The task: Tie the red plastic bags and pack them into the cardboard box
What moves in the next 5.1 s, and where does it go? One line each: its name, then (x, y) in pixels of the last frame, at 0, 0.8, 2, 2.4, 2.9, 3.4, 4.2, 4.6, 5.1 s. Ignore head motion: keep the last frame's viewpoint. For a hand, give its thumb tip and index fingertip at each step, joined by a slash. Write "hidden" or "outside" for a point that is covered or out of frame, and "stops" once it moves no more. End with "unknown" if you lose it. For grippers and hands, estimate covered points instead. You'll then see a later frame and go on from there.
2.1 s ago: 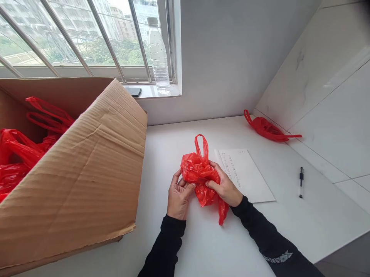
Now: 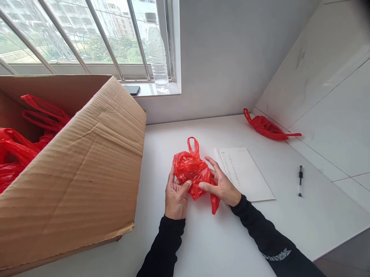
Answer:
red plastic bag: (193, 172) (192, 169) (199, 167) (203, 180) (194, 179) (206, 185) (208, 153) (209, 129) (169, 95)
left hand: (192, 179)/(175, 162) (195, 179)/(175, 164) (200, 183)/(183, 165) (183, 175)/(199, 172) (183, 184)/(180, 167) (193, 192)/(187, 181) (168, 186)/(183, 178) (166, 187)/(180, 179) (174, 185)/(184, 178)
right hand: (202, 184)/(206, 157) (202, 182)/(204, 159) (209, 175)/(210, 157) (202, 203)/(188, 186) (206, 182)/(204, 166) (205, 183)/(208, 176) unknown

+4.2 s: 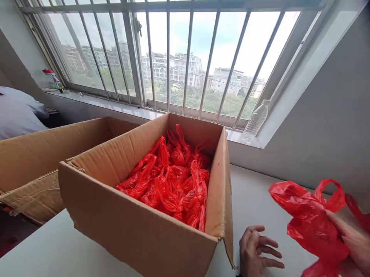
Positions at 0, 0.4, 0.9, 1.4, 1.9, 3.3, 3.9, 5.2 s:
red plastic bag: (295, 218) (310, 193) (278, 148) (219, 129) (177, 131) stops
red plastic bag: (361, 215) hidden hidden hidden hidden (368, 211) (288, 245) (290, 258)
left hand: (255, 228)/(264, 229) (252, 228)/(261, 229) (250, 230)/(258, 229) (249, 230)/(258, 227) (250, 227)/(256, 224) (263, 218)/(265, 213) (279, 229)/(271, 222) (274, 228)/(271, 224)

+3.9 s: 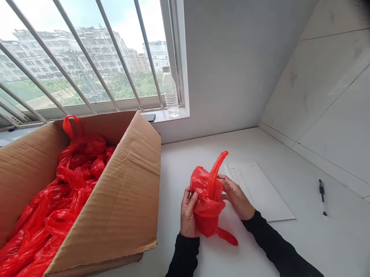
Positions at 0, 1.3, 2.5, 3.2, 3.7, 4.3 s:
red plastic bag: (206, 200) (210, 208) (210, 206) (214, 205) (212, 195) (212, 198)
left hand: (198, 193)/(196, 188) (198, 192)/(200, 188) (210, 198)/(208, 191) (208, 200)/(209, 194) (210, 199)/(204, 185) (207, 196)/(204, 186)
right hand: (223, 179)/(212, 175) (224, 183)/(216, 188) (218, 193)/(212, 187) (220, 190)/(214, 184) unknown

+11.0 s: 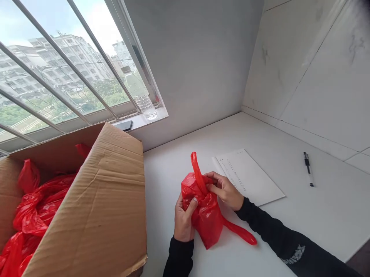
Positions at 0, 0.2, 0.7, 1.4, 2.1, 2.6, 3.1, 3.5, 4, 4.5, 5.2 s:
red plastic bag: (203, 208) (203, 210) (203, 209) (202, 208) (201, 209) (202, 209) (201, 207) (203, 206) (204, 201) (203, 199) (201, 204)
right hand: (206, 185)/(201, 179) (208, 183)/(201, 179) (209, 181)/(209, 189) (207, 186)/(205, 187) (203, 192)/(201, 186) (206, 189)/(204, 181) (204, 192)/(201, 182) (205, 190)/(204, 185) (208, 186)/(206, 179) (207, 186)/(206, 178) (203, 196)/(201, 185)

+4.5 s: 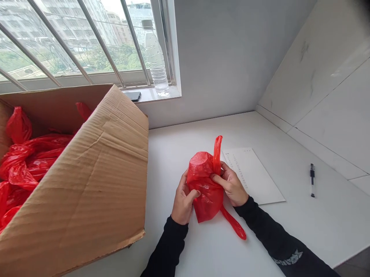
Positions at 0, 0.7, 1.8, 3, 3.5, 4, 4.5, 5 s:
red plastic bag: (205, 186) (203, 191) (198, 188) (201, 180) (204, 178) stops
left hand: (201, 190)/(196, 170) (194, 181)/(195, 175) (188, 181)/(185, 174) (196, 189)/(188, 165) (200, 189)/(188, 166) (200, 186)/(193, 169) (201, 185)/(200, 174) (199, 184)/(198, 175)
right hand: (212, 175)/(211, 167) (206, 183)/(205, 173) (204, 185)/(201, 168) (207, 183)/(205, 165) (209, 179)/(208, 165) (211, 177)/(210, 163) stops

